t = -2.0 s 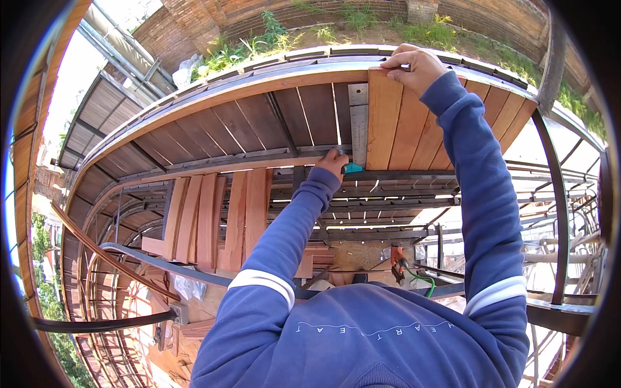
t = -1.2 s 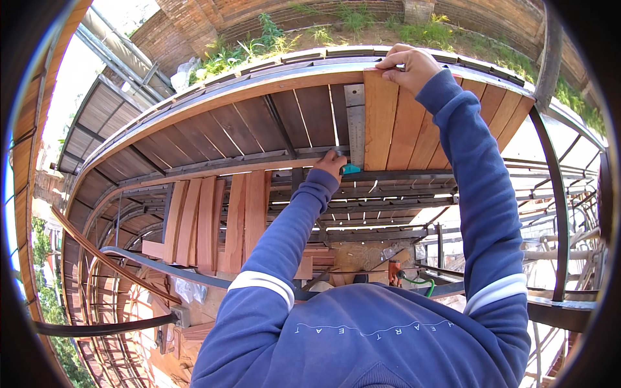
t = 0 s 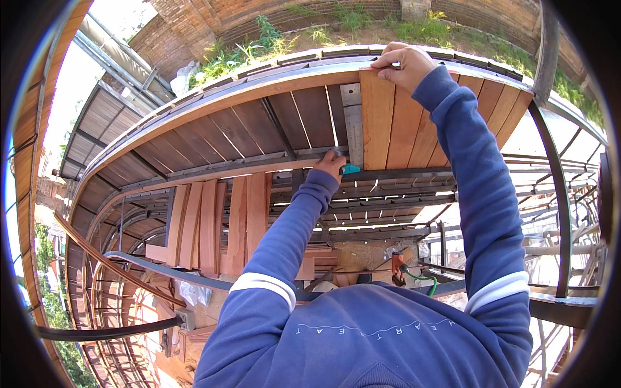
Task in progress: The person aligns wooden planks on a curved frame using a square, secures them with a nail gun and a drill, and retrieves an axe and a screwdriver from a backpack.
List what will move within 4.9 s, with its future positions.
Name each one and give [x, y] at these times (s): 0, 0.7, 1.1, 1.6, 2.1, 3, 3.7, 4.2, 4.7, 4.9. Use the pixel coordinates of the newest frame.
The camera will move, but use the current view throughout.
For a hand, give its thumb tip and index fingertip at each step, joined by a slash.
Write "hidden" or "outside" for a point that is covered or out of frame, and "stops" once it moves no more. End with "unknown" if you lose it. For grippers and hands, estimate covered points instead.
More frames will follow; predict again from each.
steel try square with teal handle: [354, 134] [354, 134] [353, 134] [353, 134] [354, 135] [201, 247] [202, 233] [204, 236] [178, 231] [178, 231]
small black handheld object: hidden hidden hidden hidden hidden hidden hidden hidden [331, 65] [347, 66]
left hand: [338, 172]/[343, 163] [337, 172]/[342, 164] [339, 171]/[342, 164] [339, 170]/[342, 163] [340, 170]/[342, 163] [239, 273]/[233, 268] [225, 256]/[222, 254] [211, 240]/[205, 240] [353, 71]/[340, 53] [363, 77]/[355, 66]
right hand: [382, 73]/[375, 65] [381, 73]/[374, 66] [381, 74]/[374, 66] [381, 74]/[374, 66] [382, 75]/[375, 66] [391, 68]/[384, 60] [413, 65]/[407, 58] [395, 73]/[389, 65] [379, 74]/[373, 66] [374, 76]/[366, 69]

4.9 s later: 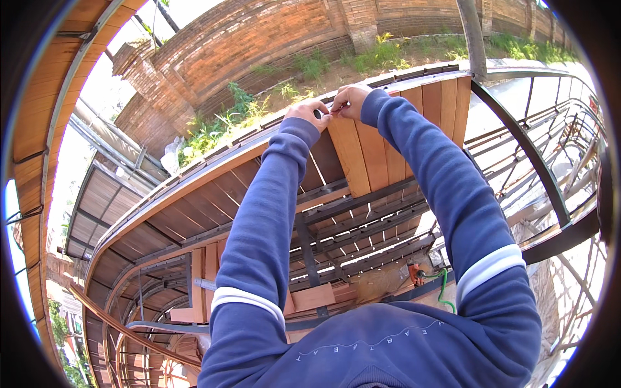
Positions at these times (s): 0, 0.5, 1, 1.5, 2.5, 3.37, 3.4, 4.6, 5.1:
orange pneumatic nail gun: [416, 275] [416, 275] [416, 275] [416, 275] [394, 280] [429, 189] [436, 189] [377, 145] [381, 157]
left hand: [332, 119]/[324, 112] [329, 118]/[322, 114] [328, 116]/[318, 111] [326, 116]/[318, 113] [318, 127]/[314, 120] [338, 117]/[330, 113] stops
right hand: [341, 116]/[333, 112] [341, 108]/[333, 89] [444, 222]/[444, 216] [426, 271]/[432, 265] [391, 290]/[390, 285] [419, 235]/[419, 225] [422, 234]/[423, 227] [374, 170]/[373, 161] [379, 182]/[376, 165]

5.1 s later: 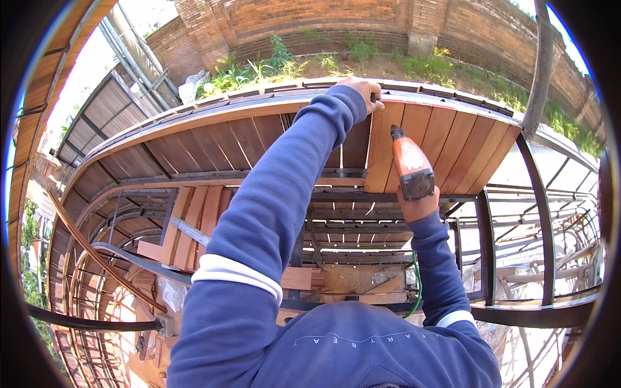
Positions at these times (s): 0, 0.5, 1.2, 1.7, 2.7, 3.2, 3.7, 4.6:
orange pneumatic nail gun: [411, 165] [379, 218] [379, 220] [401, 256] [395, 280] [393, 290] stops
small black handheld object: [374, 97] [375, 97] [375, 97] [367, 98] [280, 298] [258, 344] [297, 355] [322, 347]
left hand: [383, 107]/[375, 99] [386, 108]/[376, 97] [384, 106]/[377, 98] [384, 102]/[372, 89] [256, 303]/[257, 302] [259, 329]/[268, 339] [298, 345]/[308, 344] [319, 347]/[320, 338]
right hand: [398, 188]/[403, 170] [390, 231]/[388, 210] [388, 232]/[391, 211] [415, 272]/[418, 262] unknown

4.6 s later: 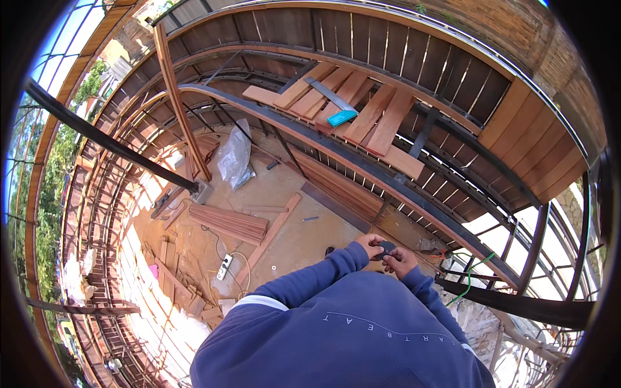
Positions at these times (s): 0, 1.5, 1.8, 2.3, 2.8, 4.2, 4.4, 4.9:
left hand: [382, 249]/[385, 241] [409, 233]/[421, 237] [354, 250]/[364, 251] outside unknown
right hand: [385, 257]/[386, 257] [308, 313]/[307, 313] [265, 308]/[265, 310] [284, 305]/[282, 304] [303, 383]/[303, 380] [298, 374]/[294, 371] [293, 367]/[290, 365] [311, 377]/[308, 377]

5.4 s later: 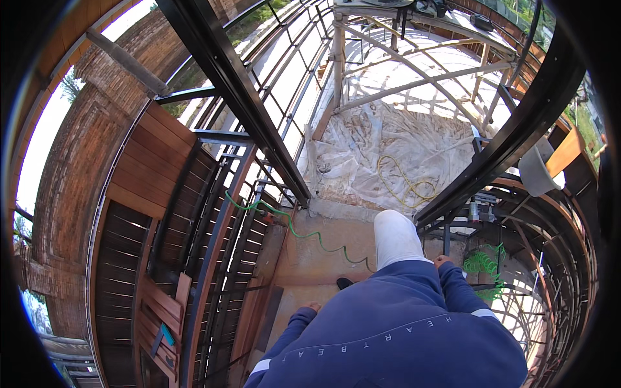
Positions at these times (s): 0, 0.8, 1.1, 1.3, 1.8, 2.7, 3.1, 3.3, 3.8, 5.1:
left hand: [320, 306]/[315, 302] [323, 240]/[319, 242] [317, 167]/[314, 170] [320, 145]/[316, 147] [371, 115]/[371, 118] [481, 19]/[483, 17] [476, 18]/[483, 20] [478, 17]/[485, 19] [491, 25]/[494, 25] [488, 25]/[492, 27]
right hand: [431, 261]/[434, 262] [410, 179]/[412, 183] [416, 186]/[413, 187] [419, 183]/[416, 183] [438, 144]/[438, 150] [460, 160]/[461, 167] [463, 153]/[462, 156] [462, 139]/[460, 143] [478, 158]/[478, 163] [493, 133]/[493, 136]

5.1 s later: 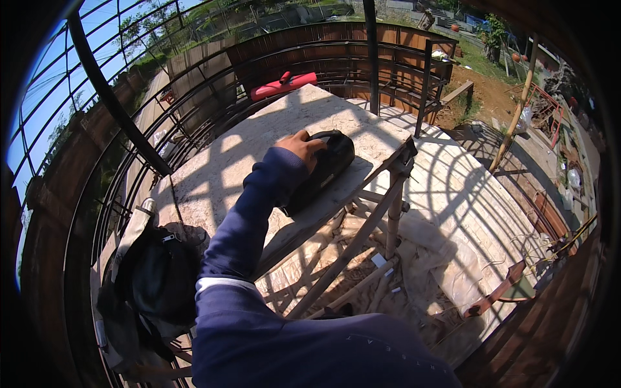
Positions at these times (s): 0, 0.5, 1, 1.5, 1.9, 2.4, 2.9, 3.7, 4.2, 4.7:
black portable speaker: [320, 170] [304, 178] [270, 189] stops
black and white printed backpack: [160, 276] [160, 276] [160, 276] [152, 271] [144, 286] [153, 276] [176, 278] [161, 286] [171, 290] [167, 278]
small axe with wooden handle: hidden hidden hidden hidden [134, 278] [134, 278] [167, 281] [152, 261] [180, 268] [166, 245]
left hand: [308, 158]/[323, 147] [318, 162]/[321, 146] [144, 297]/[128, 285] [129, 289]/[115, 282] [194, 322]/[184, 315] [183, 316]/[170, 302] [144, 320]/[133, 305] [116, 323]/[102, 316] [131, 326]/[113, 317] [118, 307]/[106, 303]
right hand: [417, 321]/[418, 320] [416, 302]/[417, 301] [398, 312]/[397, 310] [195, 305]/[174, 292] [170, 263]/[161, 229] [201, 306]/[197, 291] [182, 262]/[174, 256] [202, 239]/[180, 224] [232, 249]/[214, 233] [229, 227]/[211, 215]

